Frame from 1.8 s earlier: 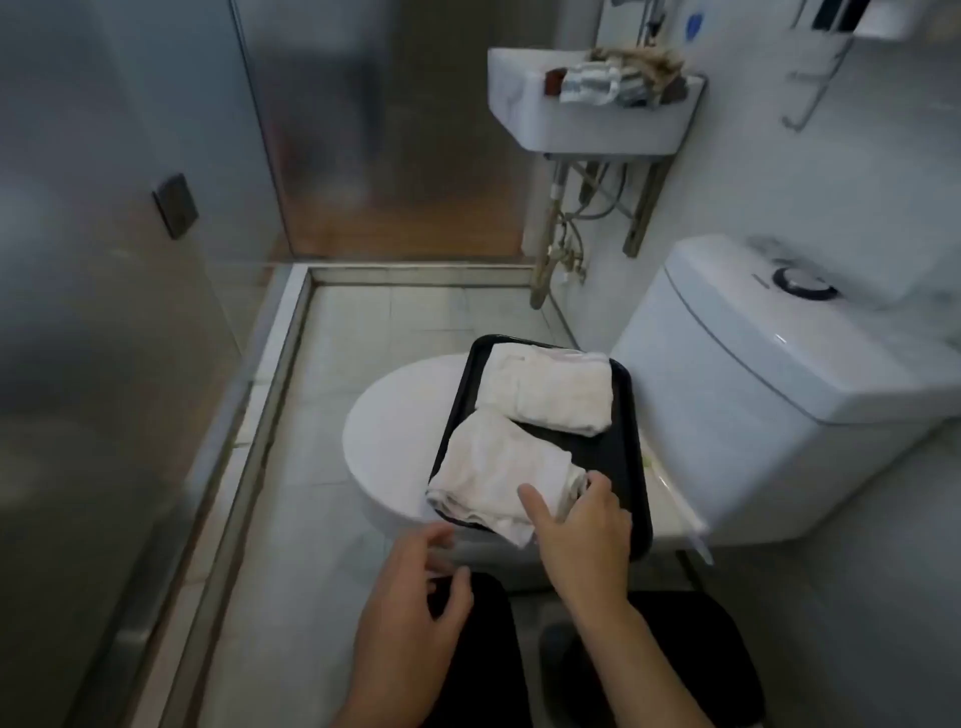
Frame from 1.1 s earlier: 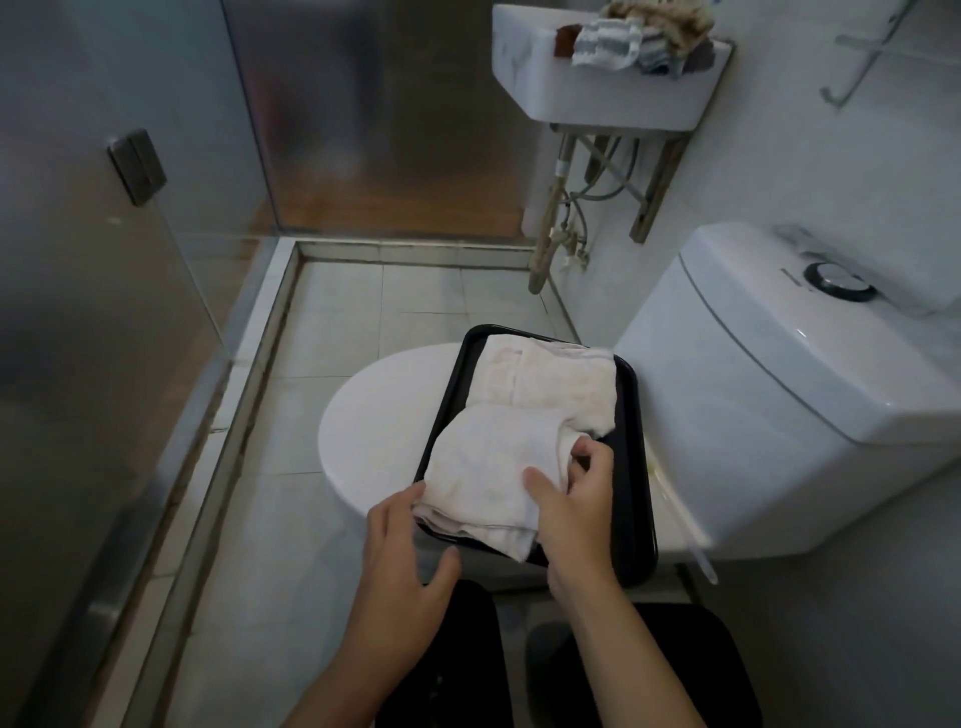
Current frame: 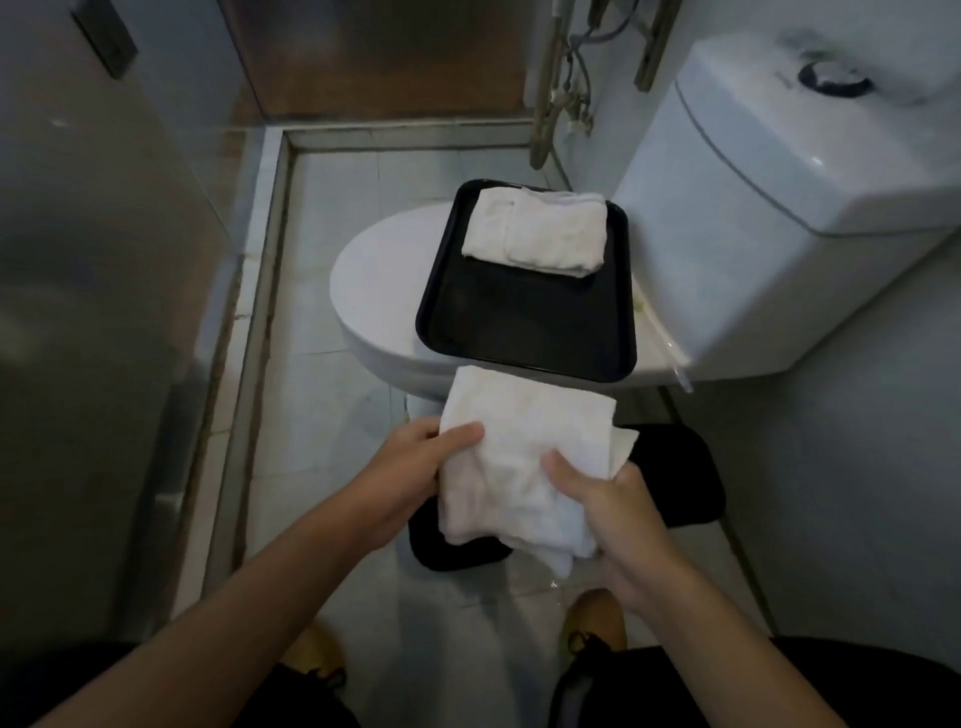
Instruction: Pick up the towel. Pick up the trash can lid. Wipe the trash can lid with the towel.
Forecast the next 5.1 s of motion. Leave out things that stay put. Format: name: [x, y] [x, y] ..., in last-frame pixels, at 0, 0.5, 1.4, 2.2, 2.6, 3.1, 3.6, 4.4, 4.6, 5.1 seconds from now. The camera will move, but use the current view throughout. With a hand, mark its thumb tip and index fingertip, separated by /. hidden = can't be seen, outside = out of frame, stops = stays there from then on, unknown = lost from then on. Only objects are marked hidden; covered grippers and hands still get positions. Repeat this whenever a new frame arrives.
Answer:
white towel: [526, 462] [634, 485] [574, 477] [353, 475] [278, 455] [244, 458] [275, 488] [235, 501] [217, 535] [226, 531]
small black trash can: [447, 543] [460, 479] [406, 501] [252, 532] [242, 538] [240, 541] [233, 535] [236, 539] [242, 508] [248, 505]
left hand: [476, 423]/[483, 430] [526, 487]/[504, 512] [412, 510]/[417, 504] [174, 542]/[196, 528] [171, 553]/[189, 538] [184, 548]/[203, 535] [187, 545]/[205, 540] [189, 544]/[201, 549] stops
right hand: [541, 455]/[537, 444] [658, 443]/[667, 435] [553, 435]/[584, 428] [304, 458]/[338, 436] [217, 436]/[270, 412] [219, 432]/[248, 401] [250, 467]/[284, 447] [210, 522]/[231, 489] [193, 552]/[204, 524] [200, 557]/[215, 523]

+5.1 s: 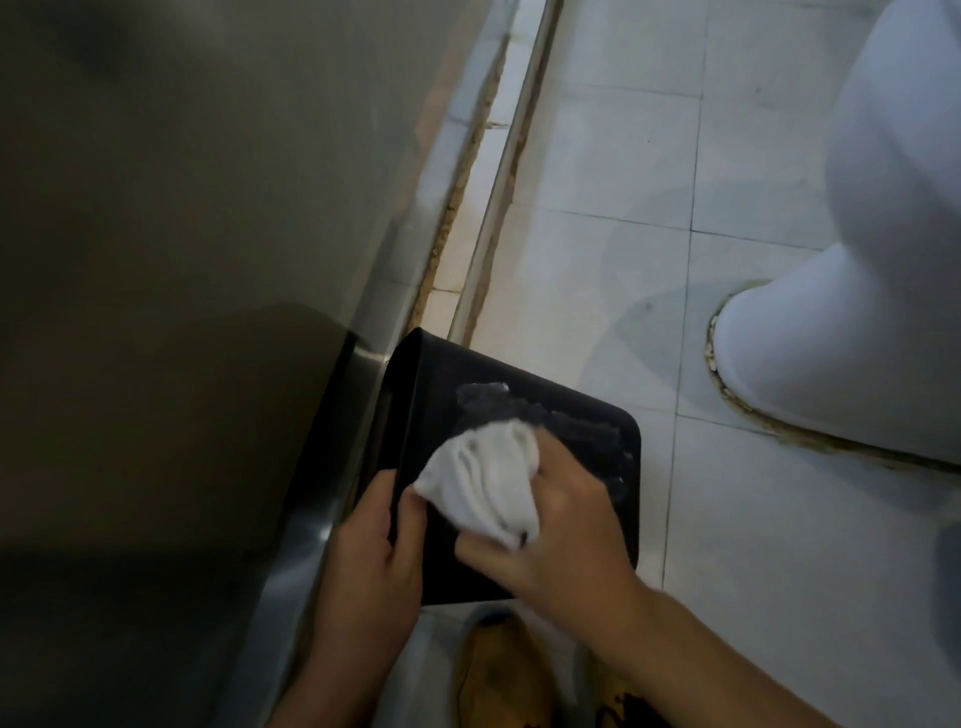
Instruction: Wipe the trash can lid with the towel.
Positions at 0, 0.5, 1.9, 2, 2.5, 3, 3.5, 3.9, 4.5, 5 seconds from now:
white towel: [483, 479] [489, 430] [490, 465] [530, 415] [525, 403] [512, 438] [604, 409] [501, 481] [459, 591] [485, 463]
small black trash can: [510, 435] [498, 490] [529, 476] [474, 475] [468, 477] [508, 488] [514, 483] [512, 479] [510, 473] [499, 491]
left hand: [414, 484]/[434, 510] [416, 477]/[424, 514] [405, 472]/[413, 522] [413, 474]/[414, 528] stops
right hand: [448, 525]/[470, 458] [456, 476]/[482, 415] [440, 481]/[488, 417] [493, 391]/[535, 371] [490, 371]/[532, 357] [470, 434]/[520, 397] [577, 376]/[607, 386] [461, 495]/[513, 444] [431, 593]/[445, 560] [458, 479]/[487, 440]

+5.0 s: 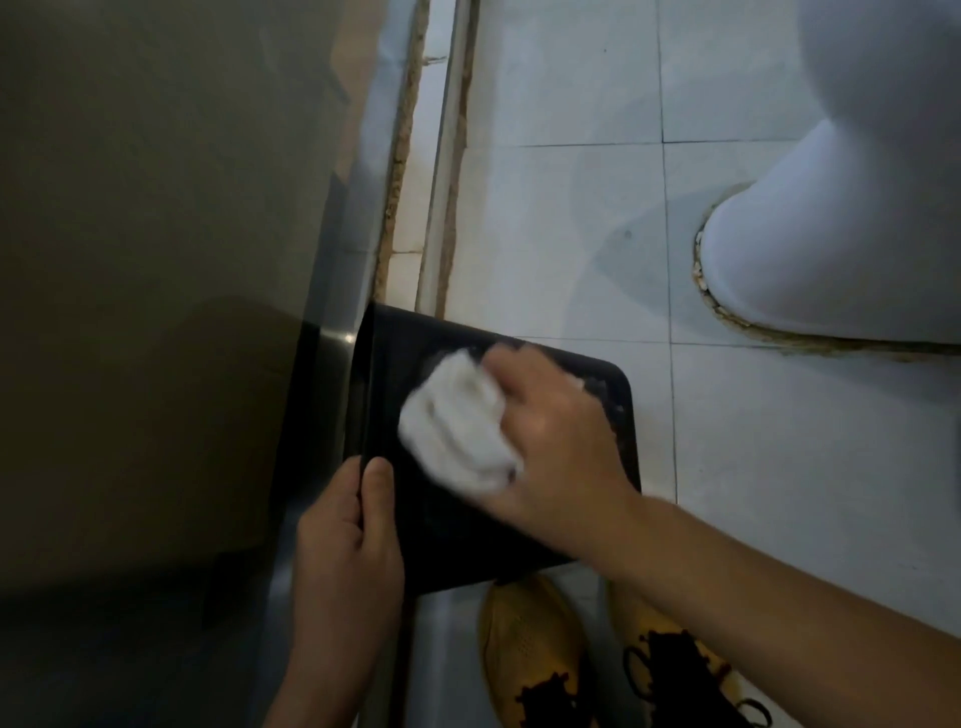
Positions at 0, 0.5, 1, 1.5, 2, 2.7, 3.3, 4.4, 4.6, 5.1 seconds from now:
white towel: [458, 423] [451, 439] [505, 317] [599, 403] [590, 486] [568, 451] [529, 448] [449, 394] [439, 424] [439, 498]
small black trash can: [480, 450] [478, 458] [491, 452] [494, 458] [494, 454] [432, 452] [436, 445] [443, 482] [475, 449] [499, 421]
left hand: [384, 461]/[397, 510] [374, 465]/[394, 512] [380, 459]/[395, 518] [380, 465]/[399, 515] [383, 459]/[404, 508] [383, 454]/[398, 508] [384, 457]/[396, 513] [377, 446]/[398, 490] [376, 456]/[398, 484] [380, 467]/[390, 510]
right hand: [431, 446]/[458, 399] [431, 461]/[458, 416] [471, 348]/[512, 324] [558, 415]/[599, 365] [564, 489]/[587, 454] [567, 427]/[528, 399] [510, 444]/[558, 354] [432, 420]/[451, 340] [429, 460]/[426, 380] [435, 544]/[426, 460]

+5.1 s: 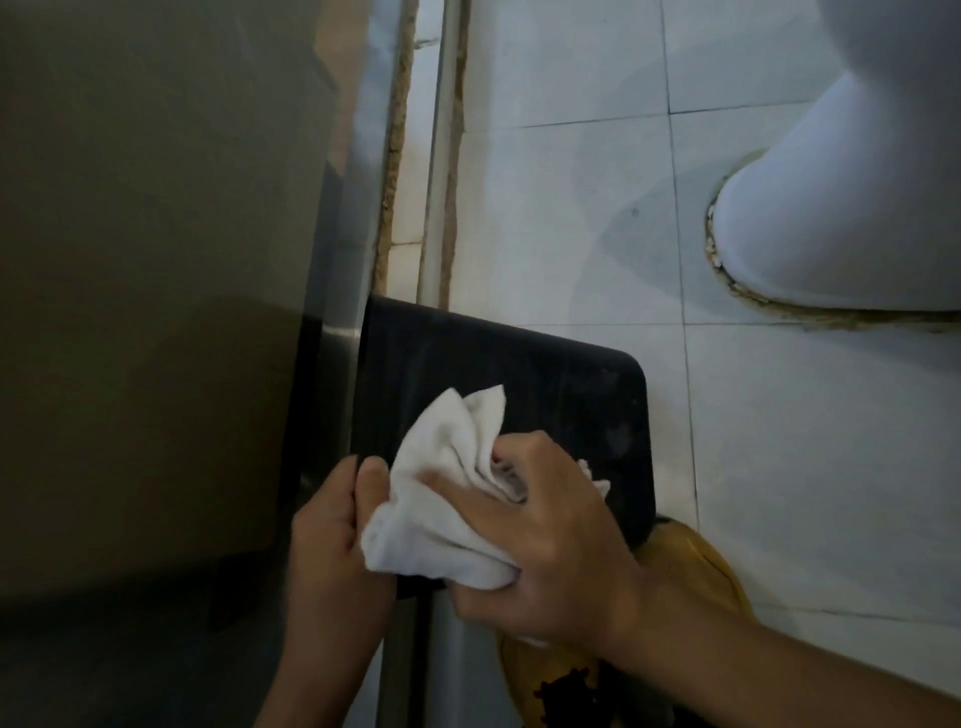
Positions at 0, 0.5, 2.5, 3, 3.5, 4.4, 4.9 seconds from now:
white towel: [443, 495] [476, 367] [415, 416] [456, 277] [418, 458] [443, 336] [594, 336]
small black trash can: [503, 413] [454, 465] [491, 435] [487, 449] [499, 411] [500, 480] [507, 436]
left hand: [382, 465]/[394, 509] [378, 460]/[393, 520] [376, 456]/[404, 476] [346, 448]/[369, 516] [383, 481]/[401, 470] [393, 394]/[420, 424] [398, 383]/[431, 406]
right hand: [441, 542]/[427, 456] [458, 353]/[481, 311] [397, 439]/[388, 370] [428, 245]/[466, 230] [407, 482]/[395, 414] [417, 339]/[447, 287] [577, 321]/[600, 316]

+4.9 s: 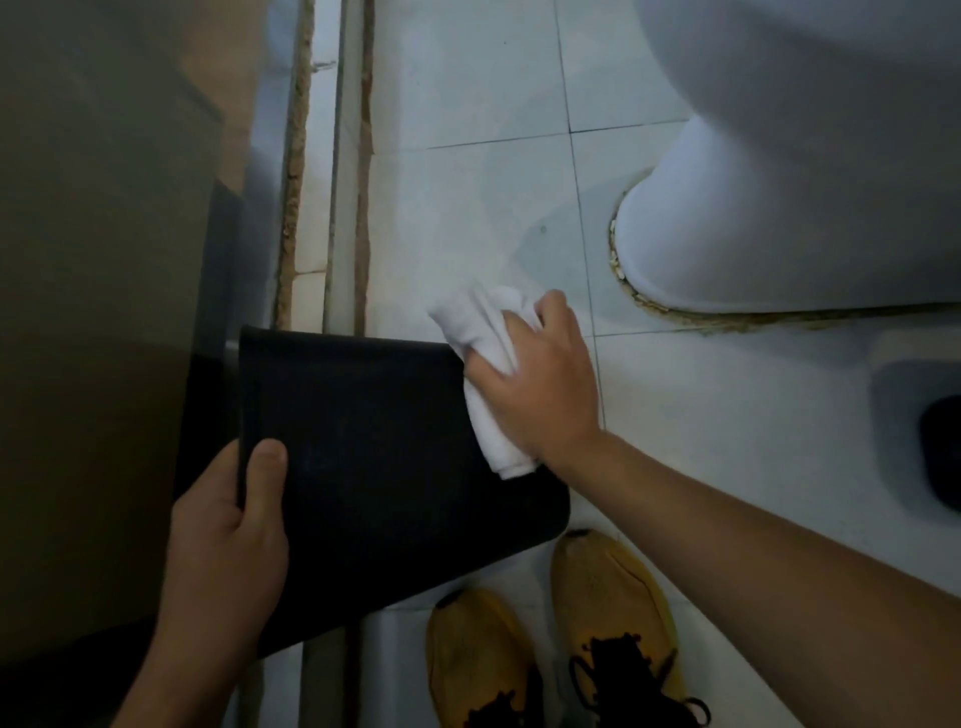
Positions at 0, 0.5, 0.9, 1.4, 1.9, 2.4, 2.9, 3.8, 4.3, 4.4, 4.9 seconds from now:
white towel: [493, 360] [534, 569] [525, 352] [526, 600] [476, 553] [572, 480] [594, 459] [542, 419] [591, 584] [613, 577] [320, 594]
left hand: [274, 431]/[315, 450] [277, 443]/[307, 470] [277, 438]/[315, 448] [278, 443]/[315, 469] [277, 442]/[316, 464] [278, 442]/[317, 453] [278, 443]/[317, 451] [282, 448]/[322, 460] [281, 445]/[314, 471] [280, 448]/[315, 468] [254, 448]/[322, 495]
right hand: [472, 347]/[500, 339] [518, 605]/[512, 546] [503, 355]/[520, 331] [532, 611]/[534, 523] [474, 594]/[460, 527] [570, 510]/[551, 456] [595, 492]/[588, 440] [522, 414]/[541, 376] [578, 586]/[577, 557] [584, 573]/[591, 546] [310, 638]/[272, 564]

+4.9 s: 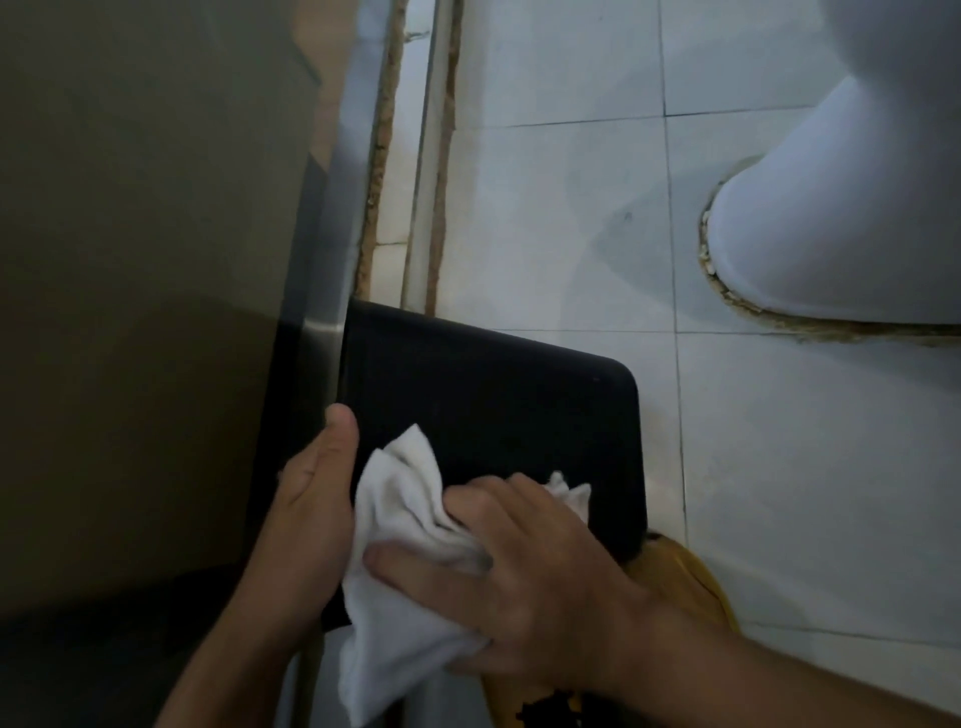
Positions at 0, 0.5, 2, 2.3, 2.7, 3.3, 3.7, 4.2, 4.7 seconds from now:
white towel: [413, 563] [549, 295] [442, 470] [486, 395] [633, 307] [484, 466] [478, 466] [578, 235] [436, 463]
small black trash can: [488, 435] [479, 465] [470, 460] [445, 488] [481, 458] [424, 464] [416, 467] [484, 459] [349, 360]
left hand: [354, 408]/[412, 463] [348, 402]/[419, 423] [357, 412]/[413, 458] [354, 407]/[409, 437] [362, 407]/[400, 447] [356, 410]/[396, 457] [360, 410]/[394, 457] [359, 414]/[402, 463] [367, 430]/[388, 464]
right hand: [398, 605]/[371, 526] [526, 268]/[561, 253] [393, 527]/[484, 298] [469, 380]/[533, 287] [625, 252]/[666, 230] [464, 496]/[478, 350] [441, 521]/[458, 388] [555, 205]/[609, 166] [406, 497]/[472, 331]

